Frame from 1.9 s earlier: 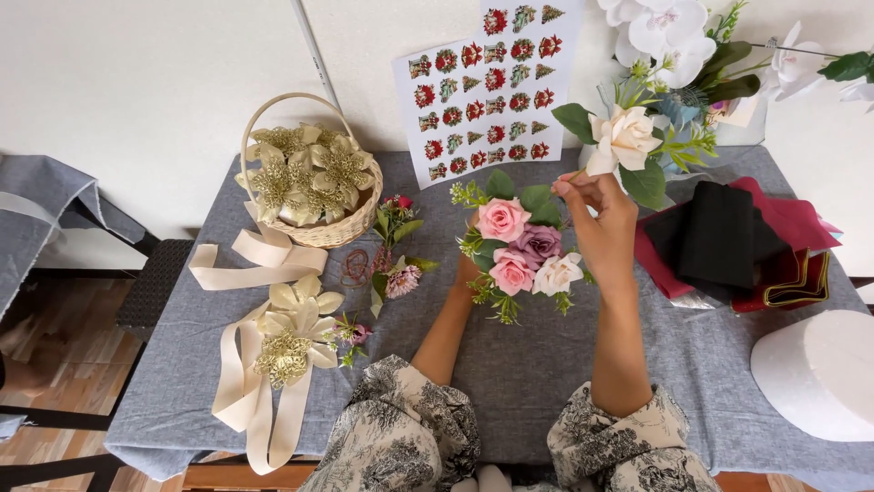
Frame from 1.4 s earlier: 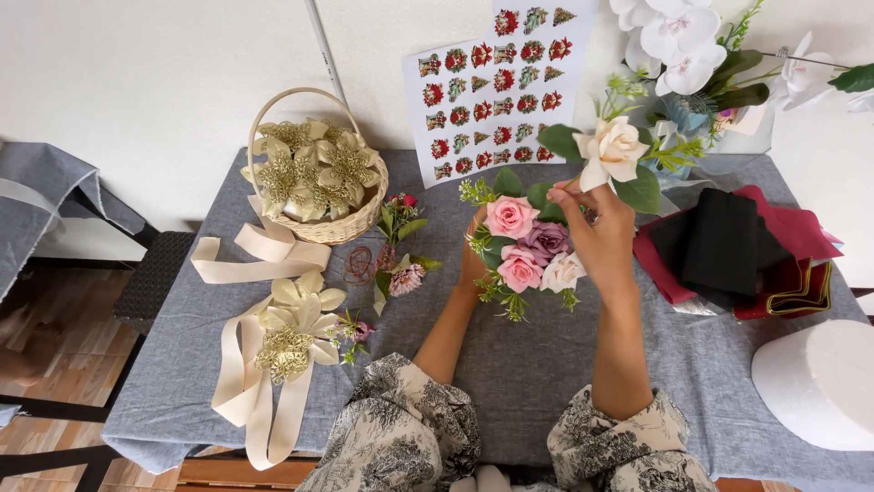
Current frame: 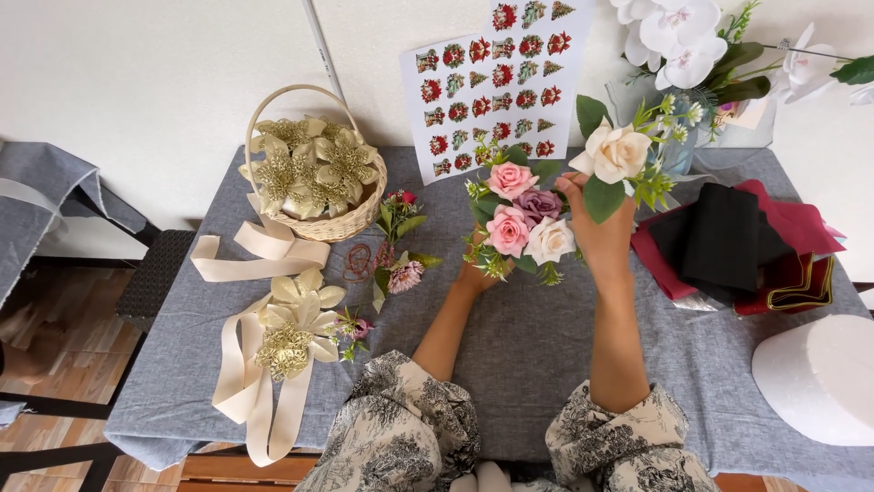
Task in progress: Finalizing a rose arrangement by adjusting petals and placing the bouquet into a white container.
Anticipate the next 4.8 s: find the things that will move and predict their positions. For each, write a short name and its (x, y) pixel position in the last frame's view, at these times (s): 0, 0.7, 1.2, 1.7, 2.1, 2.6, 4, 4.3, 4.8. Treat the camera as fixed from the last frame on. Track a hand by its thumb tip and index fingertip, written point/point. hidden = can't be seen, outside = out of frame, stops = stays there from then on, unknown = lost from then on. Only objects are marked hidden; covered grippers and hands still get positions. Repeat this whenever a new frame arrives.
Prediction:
white foam block with pink, purple and cream roses: (519, 221) (508, 201) (509, 191) (510, 191) (511, 191) (514, 204) (506, 228) (492, 240) (490, 240)
cream rose stem with green leaves: (615, 156) (609, 153) (608, 153) (622, 146) (604, 140) (614, 120) (611, 117) (593, 123) (579, 127)
left hand: (524, 251)/(496, 208) (512, 246)/(486, 208) (490, 221)/(483, 199) (486, 221)/(485, 197) (486, 220)/(489, 198) (486, 219)/(501, 224) (502, 239)/(489, 212) (488, 252)/(465, 230) (475, 253)/(462, 230)
right hand: (565, 176)/(568, 186) (564, 181)/(566, 171) (563, 175)/(571, 155) (573, 180)/(583, 155) (560, 176)/(567, 160) (561, 170)/(567, 173) (561, 182)/(566, 181) (543, 192)/(550, 191) (533, 196)/(538, 195)

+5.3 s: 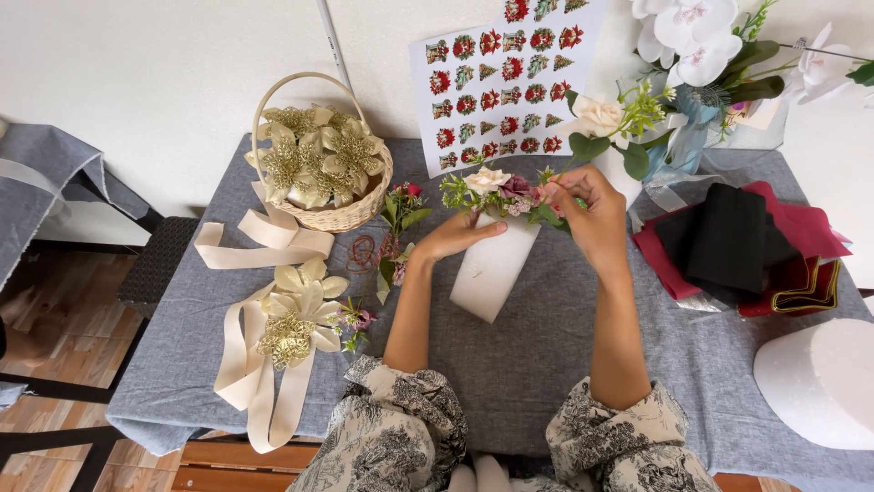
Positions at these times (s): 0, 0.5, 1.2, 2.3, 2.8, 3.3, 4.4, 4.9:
cream rose stem with green leaves: (604, 122) (600, 122) (574, 135) (572, 167) (572, 158) (559, 158) (552, 166) (603, 187)
left hand: (492, 231)/(495, 231) (485, 240)/(490, 234) (487, 244)/(485, 220) (485, 245)/(477, 219) stops
right hand: (550, 183)/(556, 183) (547, 187)/(554, 186) (541, 200)/(544, 200) (531, 213)/(535, 201) (537, 215)/(540, 211) (527, 212)/(537, 208) (524, 225)/(535, 219) (538, 230)/(549, 211)

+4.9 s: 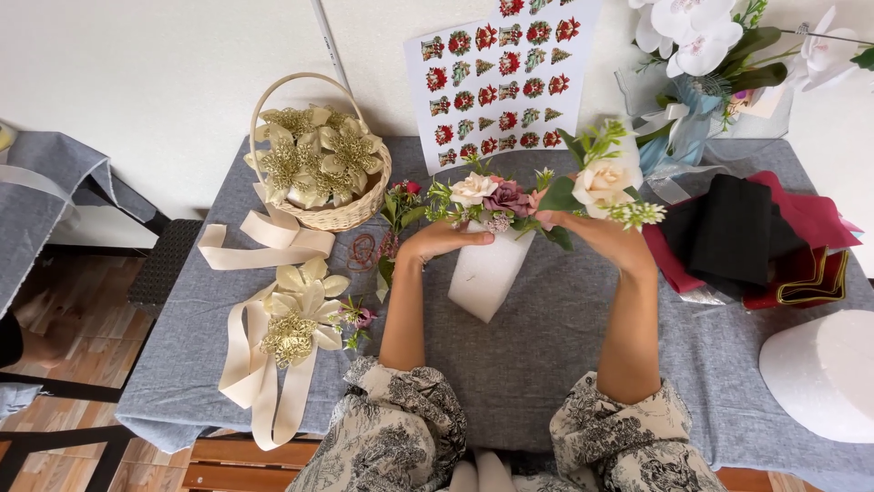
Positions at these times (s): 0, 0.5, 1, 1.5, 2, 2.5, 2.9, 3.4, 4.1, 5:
cream rose stem with green leaves: (604, 183) (581, 179) (590, 174) (568, 173) (546, 177) (580, 175) (587, 165) (599, 147) (597, 139) (578, 147)
left hand: (491, 243)/(472, 220) (487, 254)/(472, 225) (505, 263)/(492, 209) (511, 262)/(500, 212) (510, 259)/(500, 208) (501, 257)/(494, 211) (508, 267)/(496, 218) (516, 261)/(510, 211) (511, 270)/(508, 229) (519, 270)/(519, 223)
right hand: (538, 228)/(550, 208) (563, 209)/(573, 169) (561, 216)/(569, 180) (539, 212)/(548, 168) (531, 209)/(532, 175) (554, 218)/(561, 176) (546, 193)/(544, 183) (560, 173)/(555, 170) (563, 173)/(557, 163) (529, 205)/(537, 196)

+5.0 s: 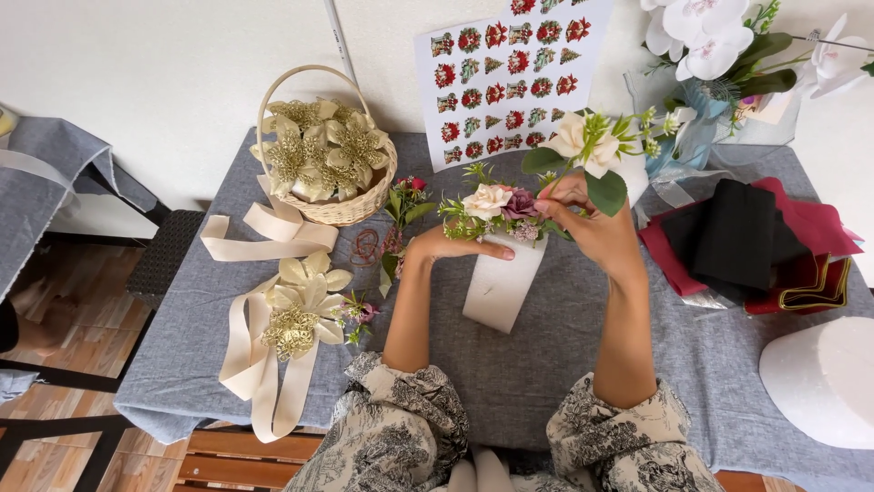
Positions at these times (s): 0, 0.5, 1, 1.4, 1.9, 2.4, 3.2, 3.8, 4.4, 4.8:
cream rose stem with green leaves: (586, 146) (586, 149) (584, 161) (592, 145) (603, 141) (597, 143) (582, 148) (571, 161) (581, 150) (567, 155)
left hand: (524, 268)/(524, 221) (523, 271)/(521, 223) (508, 267)/(508, 238) (504, 269)/(503, 239) (520, 265)/(515, 209) (522, 269)/(518, 214) (518, 265)/(519, 216) (514, 273)/(512, 221) (506, 268)/(501, 225) (514, 270)/(516, 222)
right hand: (535, 202)/(543, 194) (540, 205)/(551, 196) (537, 213)/(547, 200) (538, 196)/(547, 191) (549, 192)/(555, 184) (535, 197)/(548, 192) (532, 203)/(543, 198) (534, 214)/(537, 209) (549, 189)/(545, 175) (543, 192)/(540, 181)

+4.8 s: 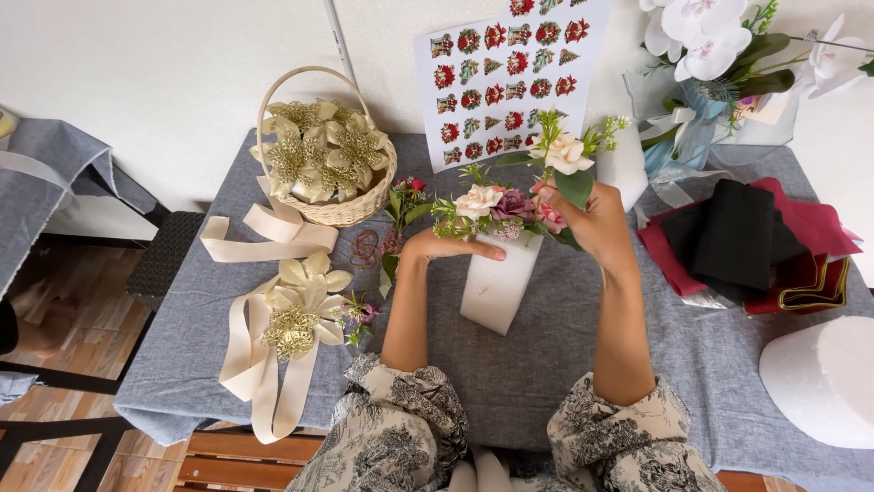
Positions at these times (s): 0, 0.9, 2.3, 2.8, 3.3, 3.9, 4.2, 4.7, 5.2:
white foam block with pink, purple and cream roses: (503, 241) (497, 238) (494, 234) (497, 235) (484, 202) stops
cream rose stem with green leaves: (565, 154) (552, 164) (537, 165) (568, 141) (516, 89) (533, 98) (559, 90) (539, 82) (524, 72)
left hand: (513, 269)/(515, 222) (497, 270)/(490, 225) (506, 259)/(494, 210) (501, 264)/(498, 230) (495, 223)/(470, 200) (488, 233)/(461, 200) (493, 230)/(468, 195) stops
right hand: (542, 191)/(539, 180) (535, 196)/(532, 204) (527, 192)/(514, 190) (548, 172)/(538, 167) (557, 176)/(553, 172) (511, 192)/(512, 191) (517, 184)/(511, 185) stops

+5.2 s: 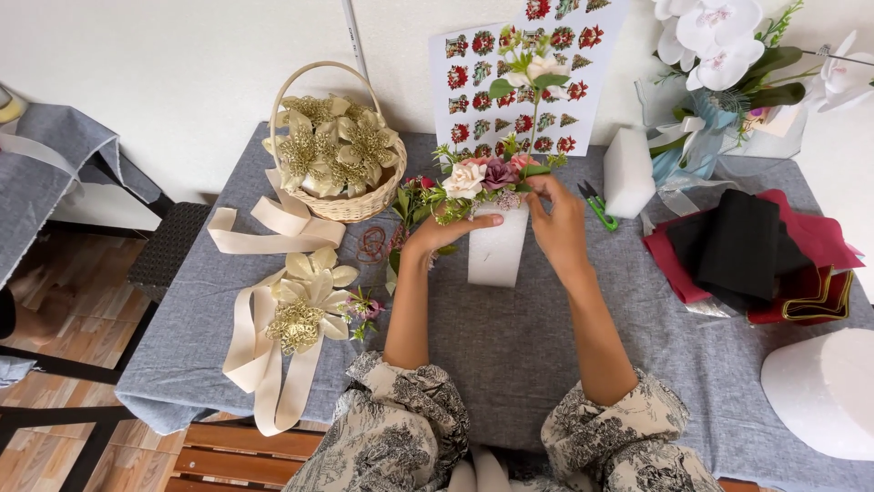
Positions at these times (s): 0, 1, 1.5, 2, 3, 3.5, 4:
cream rose stem with green leaves: (538, 77) (542, 87) (528, 92) (507, 93) (560, 95) (558, 98) (515, 113)

